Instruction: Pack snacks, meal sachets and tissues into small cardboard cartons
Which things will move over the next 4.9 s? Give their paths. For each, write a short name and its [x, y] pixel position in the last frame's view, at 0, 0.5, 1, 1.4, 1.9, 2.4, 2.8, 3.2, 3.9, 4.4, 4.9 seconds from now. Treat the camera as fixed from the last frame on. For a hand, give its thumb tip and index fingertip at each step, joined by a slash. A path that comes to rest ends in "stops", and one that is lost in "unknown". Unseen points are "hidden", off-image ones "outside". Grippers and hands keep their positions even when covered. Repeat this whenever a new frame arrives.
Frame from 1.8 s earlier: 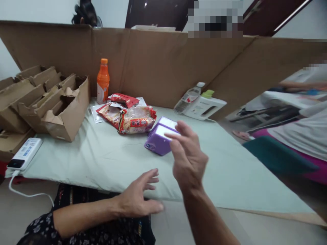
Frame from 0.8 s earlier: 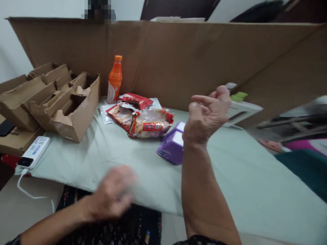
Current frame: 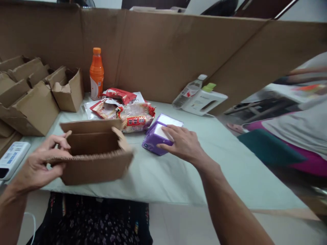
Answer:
purple tissue pack: [156, 140] [157, 145] [111, 140] [85, 160] [88, 153] [88, 153] [88, 153] [88, 153] [88, 153] [88, 153] hidden
purple tissue pack: [169, 122] [169, 122] [169, 122] [169, 122] [175, 118] [188, 112] [125, 139] [113, 138] [114, 149] [111, 149] hidden
small cardboard carton: [96, 155] [101, 156] [100, 168] [102, 167] [102, 160] [103, 157] [102, 159] [101, 158] [101, 157] [94, 156] [93, 146]
left hand: [63, 156]/[70, 159] [61, 171]/[78, 169] [70, 171]/[78, 167] [73, 177]/[80, 167] [77, 178]/[83, 160] [78, 176]/[83, 155] [79, 178]/[82, 157] [80, 177]/[82, 158] [81, 178]/[83, 158] [81, 174]/[69, 151] [79, 157]/[70, 135]
right hand: [158, 143]/[159, 131] [156, 145]/[158, 132] [98, 157]/[89, 123] [85, 168]/[77, 151] unknown

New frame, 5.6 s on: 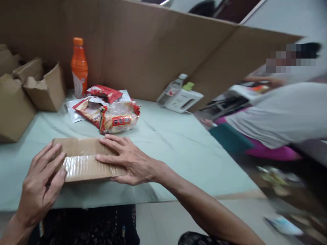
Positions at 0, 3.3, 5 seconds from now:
small cardboard carton: [88, 160] [187, 125] [187, 125]
small cardboard carton: [45, 87] [42, 156] [91, 170]
clear and red snack bag: [120, 117] [120, 117] [144, 70]
left hand: [65, 170]/[73, 152] [22, 176]/[20, 184] [46, 176]/[51, 180]
right hand: [112, 183]/[97, 160] [104, 171]/[99, 145] [144, 116]/[140, 129]

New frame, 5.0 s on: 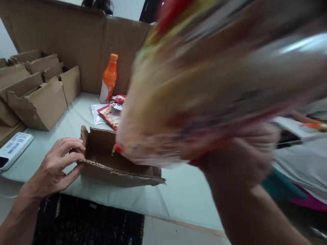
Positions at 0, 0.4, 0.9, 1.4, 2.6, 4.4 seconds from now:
small cardboard carton: [120, 162] [123, 170] [120, 159] [122, 157] [118, 158] [259, 182]
clear and red snack bag: [204, 88] [123, 156] [113, 161] [120, 159] hidden hidden
left hand: [79, 159]/[84, 163] [80, 162]/[84, 165] [80, 162]/[87, 164] [85, 163]/[95, 149] [94, 155]/[103, 143] [101, 161]/[106, 154]
right hand: [184, 123]/[176, 135] [136, 151]/[145, 163] [130, 155]/[123, 150] [156, 154]/[146, 147] [139, 175]/[133, 150] unknown

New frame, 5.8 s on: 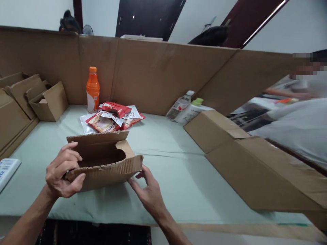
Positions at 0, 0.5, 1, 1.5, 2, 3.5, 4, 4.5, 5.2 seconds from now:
small cardboard carton: [102, 163] [96, 162] [100, 164] [100, 169] [100, 169] [107, 166] [110, 168] [111, 171] [110, 166]
red snack pouch: [115, 109] [115, 109] [112, 107] [113, 100] [72, 136] [96, 176] [105, 173] stops
white meal sachet: [113, 118] [113, 118] [113, 118] [113, 118] [113, 118] [113, 118] [109, 116] [126, 128] [99, 165]
left hand: [80, 171]/[78, 174] [65, 178]/[65, 179] [65, 176]/[69, 176] [64, 157]/[46, 121] [79, 150]/[74, 124] [80, 188]/[83, 186] [82, 188]/[86, 187] [81, 182]/[86, 185] [80, 185]/[89, 176]
right hand: [130, 179]/[133, 164] [146, 153]/[141, 151] [118, 107]/[118, 108] [129, 118]/[123, 118] [95, 168]/[95, 134] [105, 171]/[102, 171] [107, 123]/[107, 120] [137, 138]/[132, 145] [110, 160]/[103, 165]

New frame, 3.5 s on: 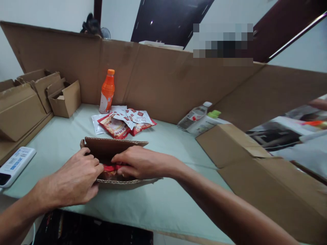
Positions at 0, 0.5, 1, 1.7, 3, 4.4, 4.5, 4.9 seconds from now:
red snack pouch: [111, 171] [120, 170] [120, 170] [120, 170] [120, 170] hidden hidden hidden
white meal sachet: [126, 119] [122, 116] [149, 129] [113, 162] [116, 162] hidden hidden hidden
white meal sachet: [141, 118] [141, 118] [141, 118] [141, 118] [181, 121] [113, 158] hidden hidden
left hand: [95, 181]/[98, 179] [96, 181]/[100, 181] [96, 176]/[101, 179] [95, 178]/[103, 171] [97, 177]/[98, 179] [89, 167]/[93, 151] [88, 164]/[91, 149] [87, 163]/[97, 156]
right hand: [120, 168]/[116, 169] [120, 123]/[120, 120] [161, 140]/[155, 146] [124, 159]/[116, 162] [171, 139]/[163, 137] [133, 139]/[128, 142] [137, 151]/[129, 151] [137, 185]/[126, 158]

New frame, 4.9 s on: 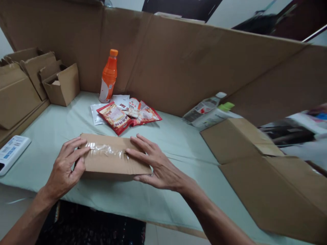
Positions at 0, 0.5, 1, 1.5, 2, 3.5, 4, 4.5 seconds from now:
small cardboard carton: [113, 157] [145, 161] [212, 156] [230, 130] [213, 138] stops
small cardboard carton: [62, 84] [62, 84] [62, 84] [62, 84] [62, 84] [89, 142] [115, 155] [117, 158]
left hand: [82, 157]/[92, 150] [111, 152]/[122, 144] [125, 159]/[131, 147] [122, 160]/[127, 156] [125, 173]/[126, 165] [59, 154]/[65, 141] [77, 162]/[86, 162] [83, 166]/[88, 162]
right hand: [133, 180]/[124, 152] [154, 183]/[148, 156] [230, 167]/[242, 155] [225, 135]/[236, 132] [166, 151]/[165, 146] [130, 155]/[126, 149] unknown

